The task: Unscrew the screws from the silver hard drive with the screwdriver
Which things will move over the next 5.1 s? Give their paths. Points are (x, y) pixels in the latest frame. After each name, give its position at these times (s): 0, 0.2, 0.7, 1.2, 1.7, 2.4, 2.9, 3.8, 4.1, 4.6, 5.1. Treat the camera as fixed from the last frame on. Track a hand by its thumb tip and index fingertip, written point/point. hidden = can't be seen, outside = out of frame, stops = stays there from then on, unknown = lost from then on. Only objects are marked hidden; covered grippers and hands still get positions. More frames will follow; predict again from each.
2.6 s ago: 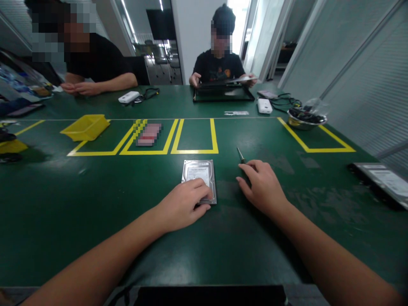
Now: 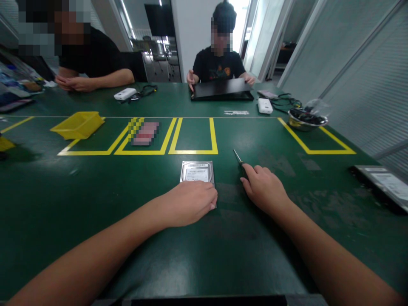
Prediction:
green and yellow screwdriver: (242, 164) (241, 164) (241, 164) (242, 164) (242, 165) (243, 165) (257, 161) (247, 180) (245, 183) stops
left hand: (214, 204)/(212, 206) (213, 204)/(211, 206) (215, 205)/(210, 206) (215, 205)/(211, 205) (217, 205)/(213, 205) (212, 208)/(213, 208) (206, 210)/(213, 208) stops
right hand: (244, 178)/(244, 167) (243, 178)/(244, 167) (243, 178)/(244, 168) (244, 178)/(244, 168) (244, 178)/(244, 168) (244, 178)/(244, 166) (280, 148)/(271, 150) (258, 169)/(251, 162) (251, 176)/(247, 167) (249, 180)/(244, 170) (251, 180)/(247, 170)

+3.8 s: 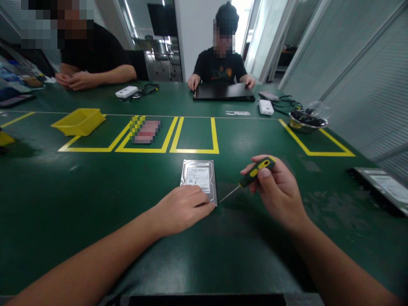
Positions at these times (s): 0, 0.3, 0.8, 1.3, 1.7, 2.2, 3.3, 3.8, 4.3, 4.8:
green and yellow screwdriver: (249, 178) (248, 180) (246, 183) (247, 182) (247, 182) (248, 184) (237, 187) (250, 177) (252, 176) (249, 179)
left hand: (208, 210)/(214, 206) (209, 209)/(214, 206) (210, 209)/(215, 206) (211, 209)/(215, 206) (210, 209)/(215, 206) (210, 209)/(216, 206) (208, 209)/(214, 207) (222, 211)/(222, 209) (227, 211)/(222, 212) (215, 204)/(221, 204)
right hand: (261, 168)/(254, 161) (254, 173)/(250, 165) (252, 178)/(247, 168) (254, 177)/(249, 168) (252, 179)/(249, 168) (249, 186)/(249, 167) (239, 181)/(236, 174) (252, 172)/(257, 158) (255, 169)/(260, 156) (252, 173)/(256, 160)

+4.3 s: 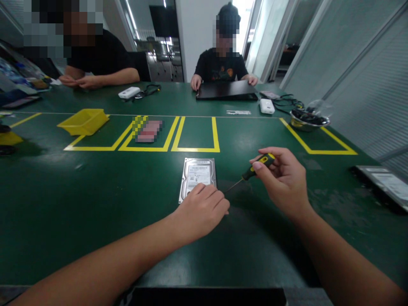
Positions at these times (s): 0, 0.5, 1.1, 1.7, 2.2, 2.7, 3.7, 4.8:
green and yellow screwdriver: (252, 172) (249, 174) (249, 176) (249, 177) (247, 177) stops
left hand: (227, 207)/(222, 207) (216, 199)/(221, 199) (216, 199)/(220, 199) (218, 202)/(218, 204) stops
right hand: (254, 165)/(259, 153) (251, 168)/(256, 156) (249, 175)/(253, 159) (248, 176)/(254, 160) (248, 177)/(252, 161) (247, 177)/(251, 161) (246, 178)/(249, 162) (246, 178)/(249, 163)

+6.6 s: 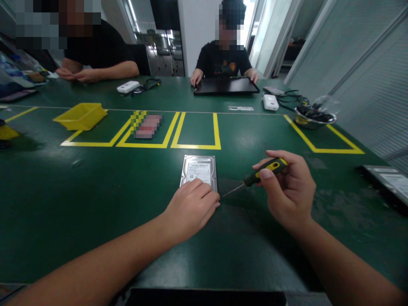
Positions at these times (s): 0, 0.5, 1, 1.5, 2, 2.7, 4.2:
green and yellow screwdriver: (255, 177) (253, 179) (251, 181) (251, 185) (252, 188) stops
right hand: (261, 172)/(268, 153) (258, 176)/(265, 156) (253, 182)/(260, 159) (252, 191)/(261, 163) (252, 195)/(261, 168) (252, 197)/(259, 170) (249, 198)/(258, 171)

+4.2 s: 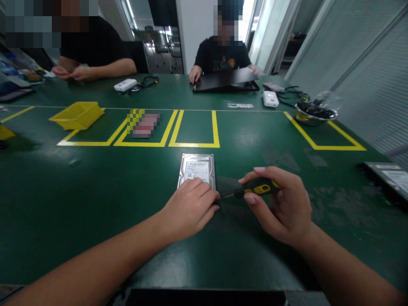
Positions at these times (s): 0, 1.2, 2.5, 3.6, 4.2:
green and yellow screwdriver: (249, 190) (246, 184) (256, 179) (255, 180) (251, 182)
right hand: (247, 198)/(256, 171) (251, 192)/(256, 161) (268, 184)/(284, 158) (265, 186)/(281, 161) (260, 189)/(273, 164)

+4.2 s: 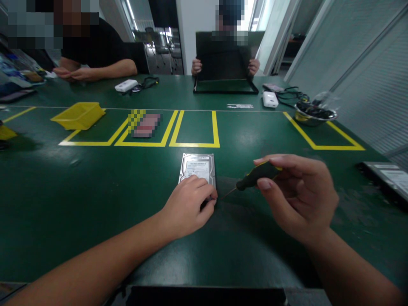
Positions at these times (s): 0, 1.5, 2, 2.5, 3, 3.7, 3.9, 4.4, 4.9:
green and yellow screwdriver: (250, 179) (238, 183) (230, 185) (225, 185) (220, 185) (218, 175) (217, 176) (220, 172) (220, 172)
right hand: (259, 187)/(271, 161) (241, 191)/(244, 174) (237, 190)/(236, 179) (235, 188)/(221, 183) (226, 192)/(215, 191) (218, 181)/(210, 175) (222, 178)/(212, 176) (224, 171)/(219, 171) (224, 172)/(221, 170)

